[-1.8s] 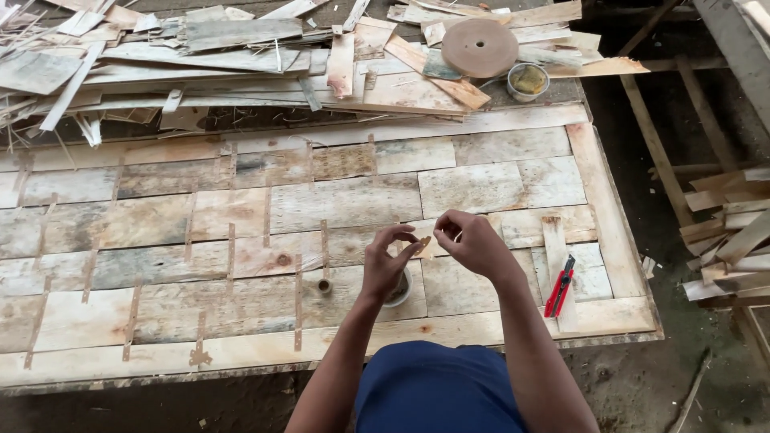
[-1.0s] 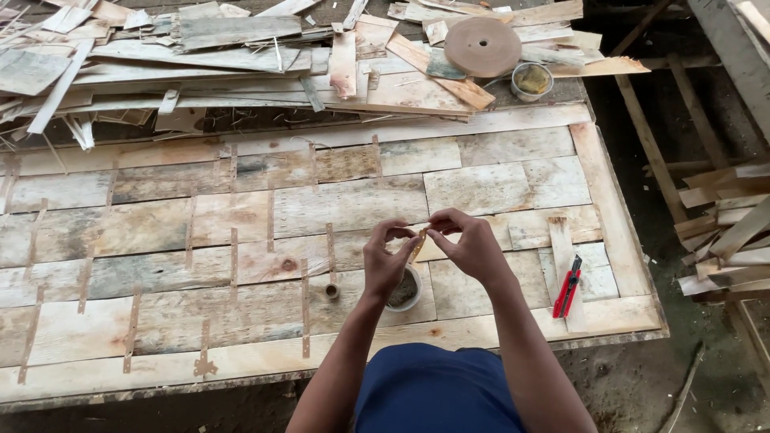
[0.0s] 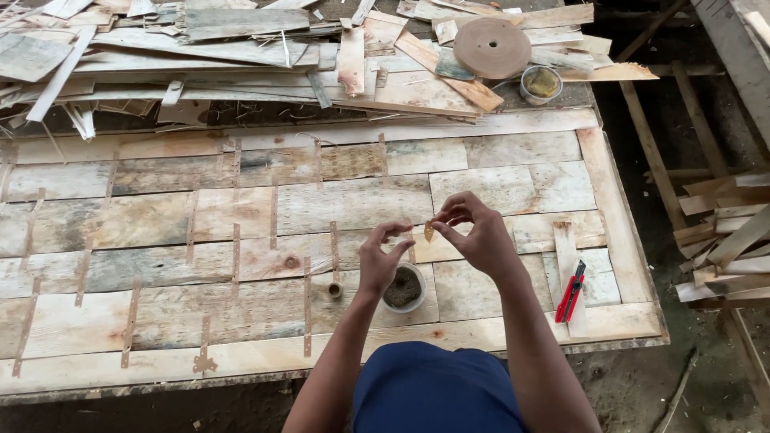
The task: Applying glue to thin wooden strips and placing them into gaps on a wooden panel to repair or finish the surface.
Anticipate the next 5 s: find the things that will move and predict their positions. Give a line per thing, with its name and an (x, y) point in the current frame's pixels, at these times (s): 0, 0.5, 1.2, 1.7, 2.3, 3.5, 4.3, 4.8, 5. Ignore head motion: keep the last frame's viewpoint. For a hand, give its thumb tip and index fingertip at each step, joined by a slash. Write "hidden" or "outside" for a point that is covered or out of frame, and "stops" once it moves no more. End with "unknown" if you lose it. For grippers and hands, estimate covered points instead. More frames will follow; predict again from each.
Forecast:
perforated brown tape strip: (428, 231) (421, 235) (416, 242) (442, 222) (456, 208) (431, 195) (432, 201) stops
left hand: (418, 240)/(406, 227) (413, 256)/(412, 232) (410, 257)/(412, 237) (426, 267)/(421, 247) (446, 262)/(437, 249) (435, 239)/(429, 238) stops
right hand: (433, 226)/(445, 213) (429, 229)/(437, 210) (426, 230)/(432, 212) (465, 184)/(474, 174) (468, 158)/(473, 145) (424, 153)/(429, 146) (424, 158)/(428, 152) stops

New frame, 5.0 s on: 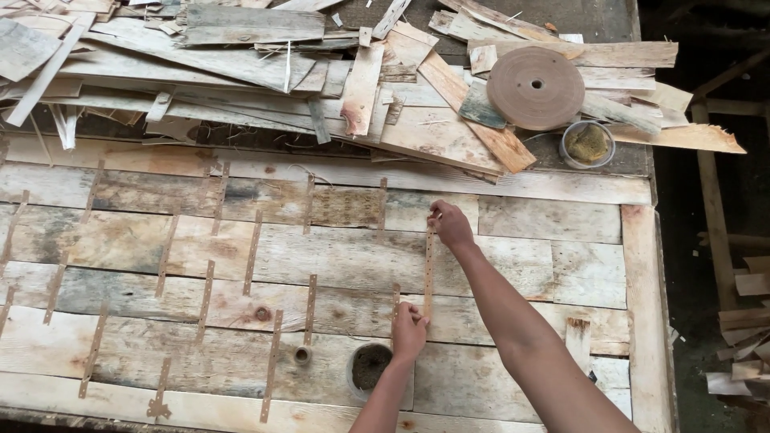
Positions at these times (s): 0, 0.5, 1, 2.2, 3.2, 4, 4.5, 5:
right hand: (431, 218)/(430, 213) (430, 218)/(426, 208) (430, 218)/(426, 211) (428, 216)/(428, 212) (429, 217)/(443, 224) (424, 229)/(443, 234) (426, 241)/(443, 235) (424, 240)/(443, 249)

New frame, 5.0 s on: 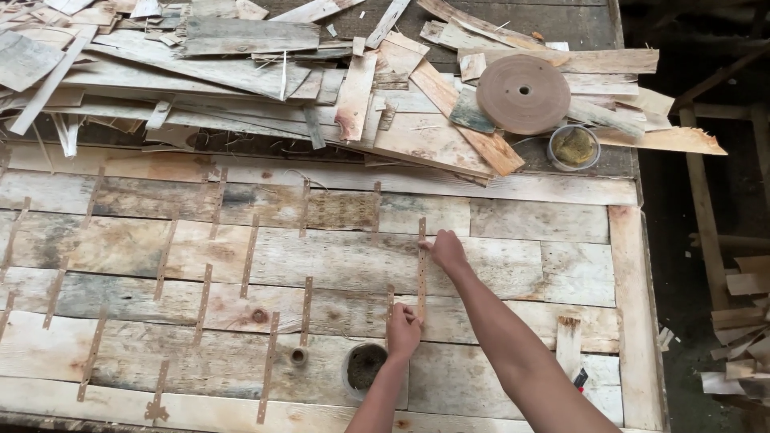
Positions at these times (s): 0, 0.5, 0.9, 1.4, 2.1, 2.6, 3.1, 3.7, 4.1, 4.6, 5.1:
right hand: (417, 242)/(435, 251) (418, 244)/(437, 240) (420, 261)/(436, 251) (417, 260)/(437, 260) (417, 274)/(439, 268) (419, 287)/(438, 276) (417, 309)/(437, 286) (417, 319)/(434, 286) (419, 321)/(435, 286) (420, 307)/(433, 290) (420, 322)/(432, 287)

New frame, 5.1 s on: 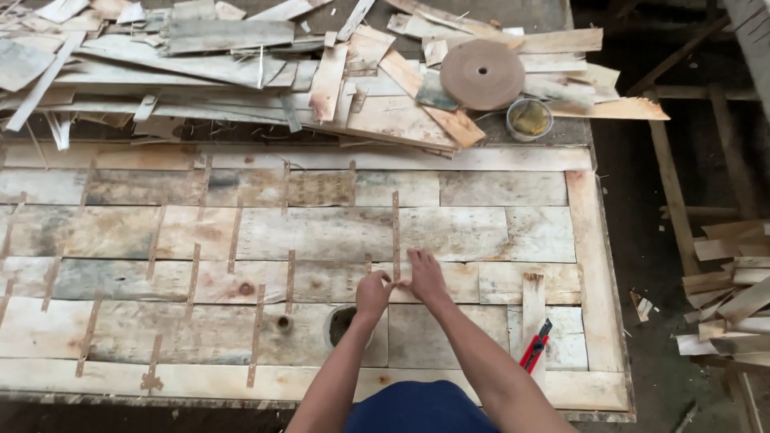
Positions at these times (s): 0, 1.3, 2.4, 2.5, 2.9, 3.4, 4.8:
large brown tape roll: (482, 73) (482, 73) (484, 70) (483, 64) (446, 74) (422, 227) (452, 309)
left hand: (396, 285)/(390, 282) (383, 235)/(388, 216) (398, 241)/(392, 224) (397, 238)/(391, 224) (385, 238)/(384, 221) (373, 225)/(379, 220) (367, 331)/(374, 327)
right hand: (396, 285)/(406, 253) (469, 119)/(470, 114) (449, 94)/(480, 69) (450, 92)/(478, 60) (422, 124)/(443, 71) (404, 283)/(422, 228) (358, 308)/(358, 310)

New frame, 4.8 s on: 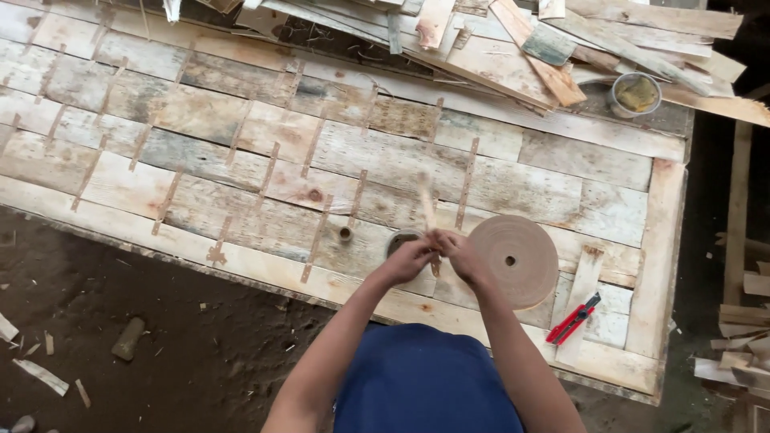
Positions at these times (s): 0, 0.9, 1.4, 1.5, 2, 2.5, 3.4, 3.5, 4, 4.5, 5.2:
small cardboard tube: (345, 233) (336, 224) (379, 219) (380, 211) (386, 217) (375, 226) (376, 230) (375, 231) (373, 231) (371, 230) (364, 228)
left hand: (435, 254)/(442, 253) (343, 243)/(351, 231) (380, 216)/(385, 212) (391, 211)/(388, 206) (400, 230)/(392, 212) (385, 230)/(382, 223) (385, 234)/(385, 227) (385, 236)/(385, 228) (381, 238)/(383, 230) (378, 237)/(380, 229) (372, 234)/(373, 227)
right hand: (433, 230)/(428, 235) (441, 224)/(426, 229) (420, 237)/(410, 254) (414, 238)/(405, 256) (402, 237)/(401, 242) (412, 258)/(416, 267) (411, 245)/(419, 264) (414, 246)/(414, 265) (417, 254)/(414, 259) (411, 253)/(410, 270) (411, 259)/(417, 267)

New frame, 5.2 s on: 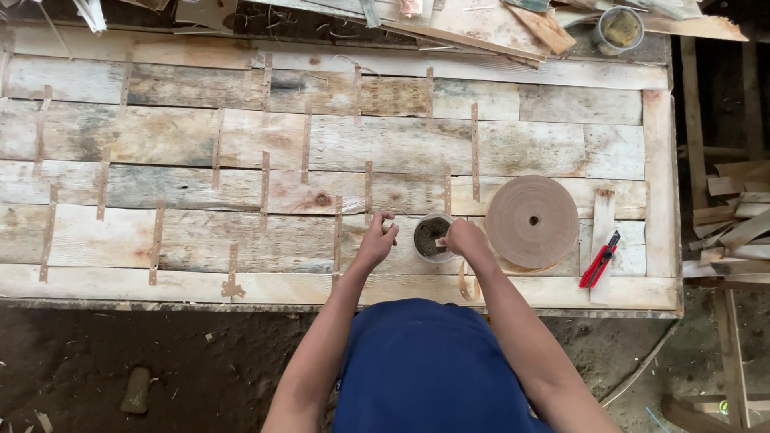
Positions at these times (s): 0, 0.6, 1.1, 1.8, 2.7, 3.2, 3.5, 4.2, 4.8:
small cardboard tube: (387, 224) (387, 223) (397, 227) (450, 236) (465, 228) stops
left hand: (396, 227)/(394, 220) (397, 228)/(395, 219) (413, 238)/(406, 221) (450, 238)/(456, 226) (466, 230)/(470, 222) (468, 230)/(471, 222) (466, 229)/(471, 223) (468, 225)/(473, 226) (467, 230)/(480, 219)
right hand: (439, 243)/(447, 249) (440, 243)/(457, 240) (445, 234)/(451, 237) (474, 237)/(474, 239) (484, 230)/(485, 232) (485, 230)/(486, 232) (485, 230)/(485, 232) (484, 232)/(482, 232) (482, 228)/(482, 227)

